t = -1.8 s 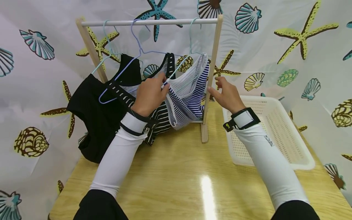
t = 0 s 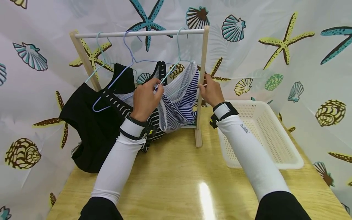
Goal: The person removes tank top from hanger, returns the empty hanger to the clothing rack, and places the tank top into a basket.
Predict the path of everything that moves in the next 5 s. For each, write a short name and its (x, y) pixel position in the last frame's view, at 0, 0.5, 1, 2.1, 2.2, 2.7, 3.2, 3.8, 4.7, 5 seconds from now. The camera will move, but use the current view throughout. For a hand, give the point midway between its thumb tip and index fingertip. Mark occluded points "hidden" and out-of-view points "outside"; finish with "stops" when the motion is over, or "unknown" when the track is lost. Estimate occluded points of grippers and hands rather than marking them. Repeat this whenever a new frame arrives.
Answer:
blue and white striped tank top: (180, 102) (177, 98) (176, 96) (173, 98) (174, 97) (170, 94) (167, 93) (166, 96) (170, 105) (173, 109)
mint green wire hanger: (179, 66) (177, 61) (175, 58) (170, 58) (170, 58) (163, 50) (159, 44) (153, 44) (158, 45) (161, 44)
left hand: (162, 86) (160, 82) (157, 80) (151, 83) (151, 82) (142, 79) (134, 78) (123, 83) (117, 92) (115, 93)

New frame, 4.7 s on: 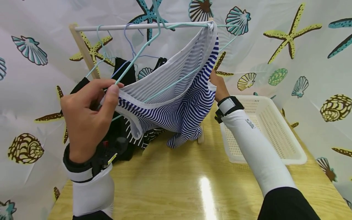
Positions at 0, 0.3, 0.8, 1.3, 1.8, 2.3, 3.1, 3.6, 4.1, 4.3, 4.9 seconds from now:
blue and white striped tank top: (174, 101) (177, 105) (178, 107) (172, 120) (167, 128) (168, 141) (165, 145) (165, 144) (170, 144) stops
mint green wire hanger: (162, 38) (165, 37) (158, 31) (153, 38) (156, 64) (162, 89) (157, 96) (158, 96) (169, 98) (171, 99) (174, 102)
left hand: (120, 88) (118, 88) (106, 85) (110, 85) (117, 93) (125, 107) (120, 114) (121, 115) (131, 113) (132, 114) (135, 115)

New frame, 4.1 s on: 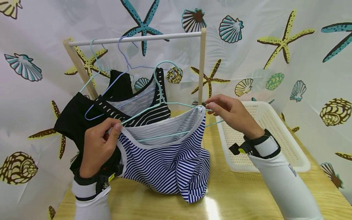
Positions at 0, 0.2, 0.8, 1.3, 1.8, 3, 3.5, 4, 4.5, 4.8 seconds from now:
blue and white striped tank top: (166, 156) (167, 157) (167, 158) (168, 158) (168, 158) (172, 158) stops
mint green wire hanger: (164, 108) (166, 109) (169, 112) (171, 114) (171, 115) (173, 115) (171, 117) (169, 119) (167, 119) (165, 122)
left hand: (125, 125) (126, 126) (130, 127) (132, 127) (132, 129) (135, 130) (133, 131) (130, 132) (128, 132) (125, 134)
right hand: (207, 105) (205, 111) (206, 117) (207, 119) (207, 118) (213, 120) (215, 122) (220, 121) stops

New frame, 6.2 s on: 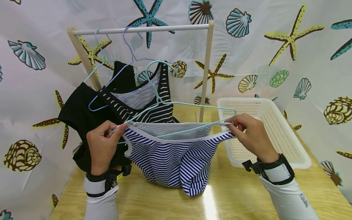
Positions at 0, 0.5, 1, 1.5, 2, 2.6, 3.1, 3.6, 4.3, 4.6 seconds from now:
blue and white striped tank top: (175, 154) (174, 156) (172, 158) stops
mint green wire hanger: (161, 108) (169, 103) (171, 105) (171, 106) (173, 108) (181, 116) (188, 119) (194, 117) (210, 114) (220, 112)
left hand: (124, 130) (133, 127) (134, 126) (134, 126) (135, 127) (141, 130) (146, 131) (148, 124) (147, 128) (144, 127)
right hand: (228, 126) (218, 131) (207, 143) (206, 148) (214, 136) (225, 122) (223, 124) (228, 125) (245, 123) (254, 122)

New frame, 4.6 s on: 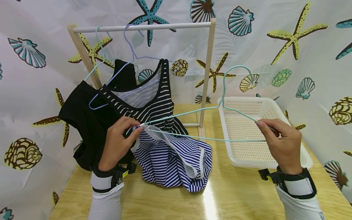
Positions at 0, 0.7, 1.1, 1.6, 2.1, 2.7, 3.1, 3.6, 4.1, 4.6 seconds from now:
blue and white striped tank top: (173, 159) (176, 162) (180, 164) (183, 165) (179, 165) stops
mint green wire hanger: (222, 111) (238, 107) (237, 106) (237, 107) (230, 109) (217, 114) (208, 118) (202, 121) (199, 120) (193, 116)
left hand: (144, 127) (154, 135) (175, 150) (182, 157) (164, 134) (157, 124) (157, 125) (158, 129) (155, 133) (148, 133)
right hand: (255, 123) (271, 123) (269, 122) (268, 123) (263, 123) (250, 126) (243, 127) (237, 129) (233, 126) (231, 122)

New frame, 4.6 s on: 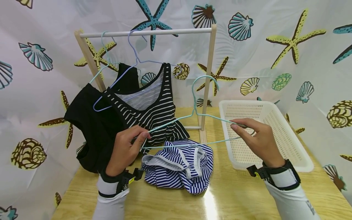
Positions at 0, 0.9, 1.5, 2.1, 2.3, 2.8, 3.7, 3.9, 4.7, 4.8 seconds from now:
mint green wire hanger: (195, 118) (167, 104) (149, 94) (149, 80) (152, 75) (156, 63) (170, 60) (174, 58) (184, 63) (185, 65)
left hand: (151, 135) (128, 130) (111, 125) (114, 110) (117, 105) (125, 93) (141, 86) (145, 83) (157, 85) (157, 85)
right hand: (231, 125) (223, 106) (209, 91) stops

